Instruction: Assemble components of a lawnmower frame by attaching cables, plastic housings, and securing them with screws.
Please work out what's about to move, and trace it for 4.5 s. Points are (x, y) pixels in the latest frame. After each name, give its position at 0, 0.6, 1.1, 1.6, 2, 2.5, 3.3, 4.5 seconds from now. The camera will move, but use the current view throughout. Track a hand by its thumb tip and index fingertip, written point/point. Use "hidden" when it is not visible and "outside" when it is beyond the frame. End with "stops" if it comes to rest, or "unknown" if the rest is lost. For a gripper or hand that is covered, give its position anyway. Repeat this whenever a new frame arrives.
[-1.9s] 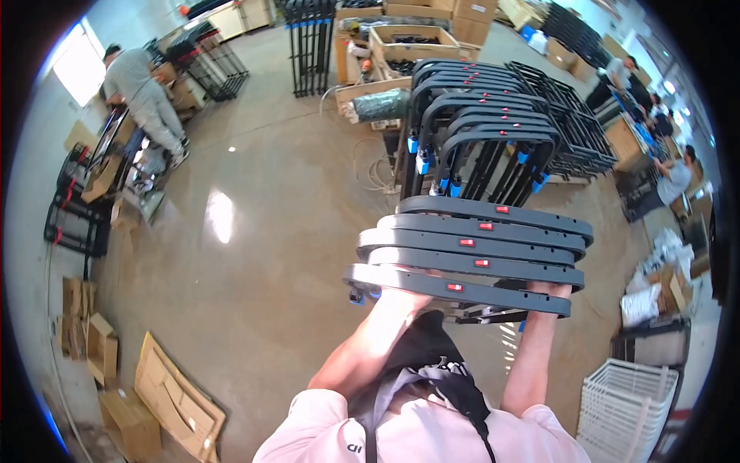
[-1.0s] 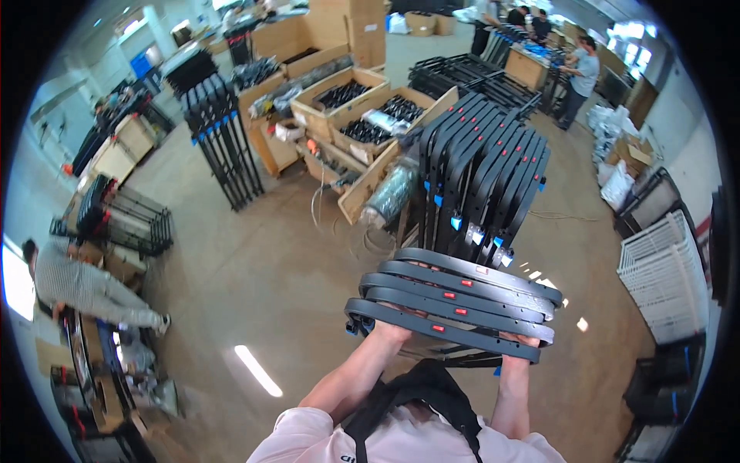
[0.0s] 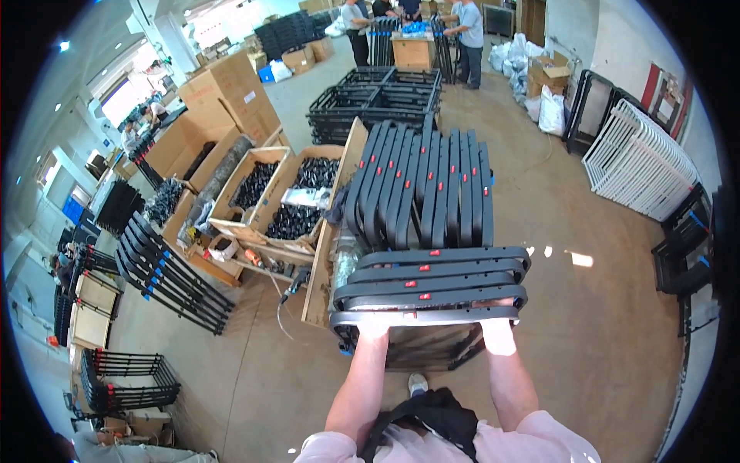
black metal frame with blue clips: (422, 321) (422, 320) (441, 348) (422, 377) (377, 310) (278, 223) (288, 223) (285, 218)
black pneumatic screwdriver: (296, 281) (296, 281) (296, 281) (296, 281) (296, 281) (296, 281) (297, 290) (298, 308)
left hand: (361, 285)/(377, 265) (356, 341)/(343, 320) (388, 359)/(389, 342) (322, 353)/(333, 337) (233, 269)/(237, 263) (200, 228)/(203, 233) (195, 227)/(193, 225) (269, 218)/(275, 221)
right hand: (506, 277)/(493, 264) (459, 329)/(448, 332) (374, 352)/(366, 355) (358, 355)/(354, 350) (321, 398)/(317, 388) (295, 365)/(301, 349) (294, 274)/(301, 272) (274, 305)/(283, 320)

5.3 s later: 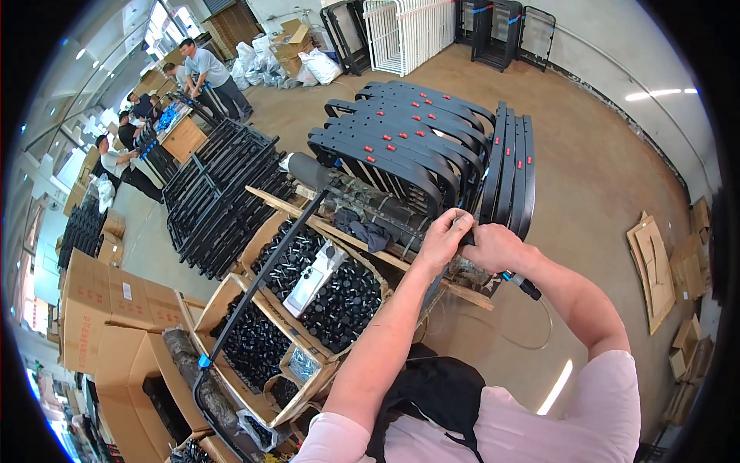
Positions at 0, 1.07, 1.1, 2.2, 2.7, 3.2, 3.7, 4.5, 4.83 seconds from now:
black pneumatic screwdriver: (483, 249) (493, 253) (488, 250) (331, 165) (331, 167) (334, 164) (268, 224) (242, 268) (245, 270)
left hand: (470, 217)/(473, 223) (480, 214)/(481, 222) (478, 212)/(479, 220) (305, 146)/(313, 151) (304, 150)/(312, 153) (302, 143)/(314, 150) (239, 212)/(251, 214) (217, 260)/(227, 260) (218, 263)/(229, 262)
right hand: (466, 254)/(486, 258) (474, 258)/(476, 258) (472, 256)/(474, 256) (316, 172)/(329, 174) (321, 178)/(329, 180) (317, 173)/(319, 174) (254, 242)/(268, 235) (234, 285)/(248, 279) (236, 287)/(250, 281)

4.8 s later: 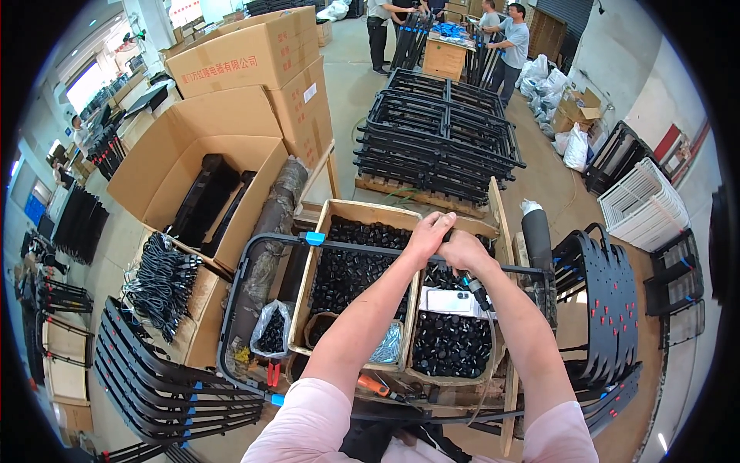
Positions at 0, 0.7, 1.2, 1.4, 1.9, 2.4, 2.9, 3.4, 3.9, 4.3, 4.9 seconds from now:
black pneumatic screwdriver: (454, 245) (454, 240) (462, 362) (443, 419) (437, 436) (435, 434) (433, 432) (442, 432) (364, 378) (312, 298) (312, 292)
left hand: (451, 215)/(453, 224) (453, 210)/(456, 219) (471, 339)/(468, 336) (450, 407)/(450, 402) (446, 426)/(447, 421) (441, 422)/(444, 416) (439, 421)/(441, 416) (447, 421)/(447, 417) (357, 356)/(360, 358) (315, 288)/(309, 299) (314, 282)/(309, 292)
right hand: (438, 250)/(449, 260) (445, 253)/(444, 253) (450, 369)/(460, 367) (429, 428)/(441, 421) (430, 447)/(440, 437) (424, 449)/(435, 437) (425, 445)/(433, 437) (430, 444)/(441, 431) (372, 407)/(379, 372) (318, 327)/(320, 296) (314, 319)/(320, 291)

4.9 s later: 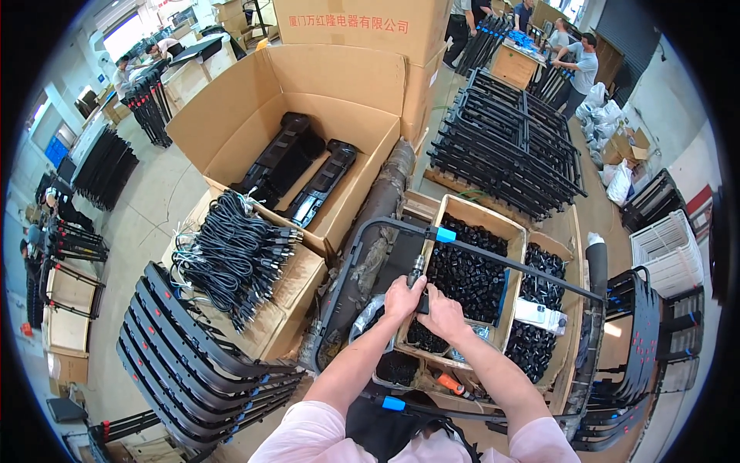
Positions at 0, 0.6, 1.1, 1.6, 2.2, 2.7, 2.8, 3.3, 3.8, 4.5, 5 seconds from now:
black pneumatic screwdriver: (419, 287) (418, 284) (422, 281) (421, 277) (419, 279) (420, 286) (426, 285) (431, 284) (433, 282) (435, 277) (434, 274)
left hand: (424, 277)/(409, 286) (424, 275)/(407, 280) (428, 274)/(406, 275) (429, 269)/(407, 270) (428, 274)/(404, 273) (427, 279)/(405, 280) (433, 281)/(411, 282) (438, 282)/(415, 280) (439, 281)/(416, 278) (441, 276)/(419, 270) (442, 277)/(419, 270)
right hand: (421, 316)/(431, 288) (419, 314)/(433, 286) (418, 310)/(435, 276) (420, 305)/(428, 281) (417, 309)/(425, 288) (418, 316)/(428, 292) (422, 318)/(435, 292) (429, 317)/(442, 292) (430, 315)/(444, 288) (431, 310)/(447, 280) (433, 312)/(440, 291)

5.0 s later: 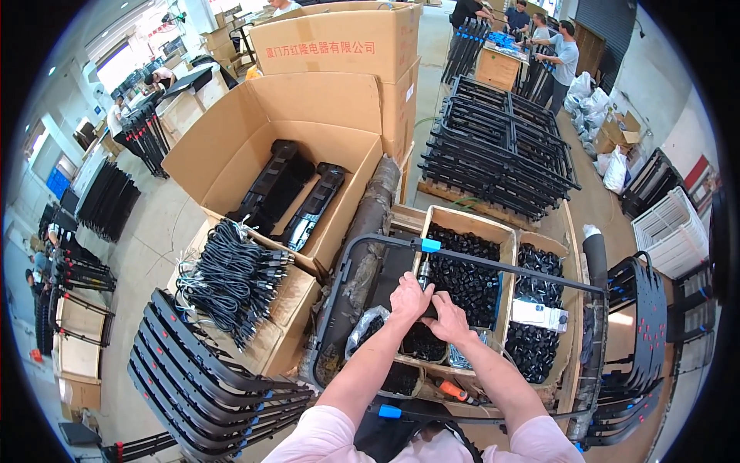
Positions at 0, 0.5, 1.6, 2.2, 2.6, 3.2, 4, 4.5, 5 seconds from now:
black pneumatic screwdriver: (424, 285) (427, 293) (378, 453) (368, 443) (366, 437) (366, 432) (364, 436) (378, 443) (379, 442)
left hand: (433, 287)/(410, 282) (434, 291)/(412, 285) (390, 444)/(379, 441) (376, 429)/(370, 429) (376, 426)/(367, 424) (377, 421)/(368, 419) (374, 426)/(365, 422) (388, 433)/(379, 430) (389, 431)/(380, 429)
right hand: (426, 321)/(432, 300) (427, 326)/(432, 304) outside/(394, 448) (378, 459)/(383, 436) (373, 456)/(382, 434) (372, 453)/(382, 430) (368, 458)/(376, 444) outside/(393, 440) outside/(396, 439)

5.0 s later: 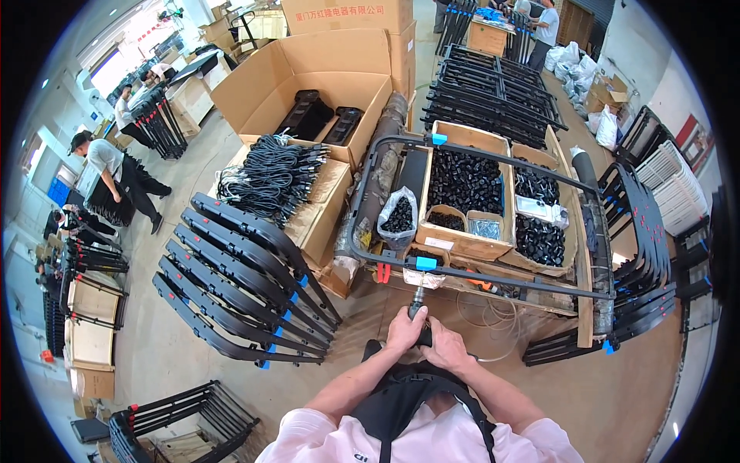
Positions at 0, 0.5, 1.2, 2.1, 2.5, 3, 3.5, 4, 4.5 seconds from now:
black pneumatic screwdriver: (417, 314) (420, 309) (421, 306) (416, 332) (497, 342) (538, 297) (536, 304) stops
left hand: (424, 308)/(414, 315) (428, 304)/(412, 309) (429, 301)/(414, 307) (421, 326)/(413, 332) (443, 334)/(439, 336) (518, 294)/(514, 293) (532, 265)/(528, 264) (542, 287)/(537, 287) (457, 358)/(452, 362)
right hand: (424, 350)/(432, 319) (423, 344)/(434, 310) (425, 341)/(429, 321) (421, 360)/(426, 341) (488, 359)/(501, 345) (532, 311)/(543, 295) (549, 321)/(544, 319) (540, 272)/(537, 272) (492, 338)/(490, 336)

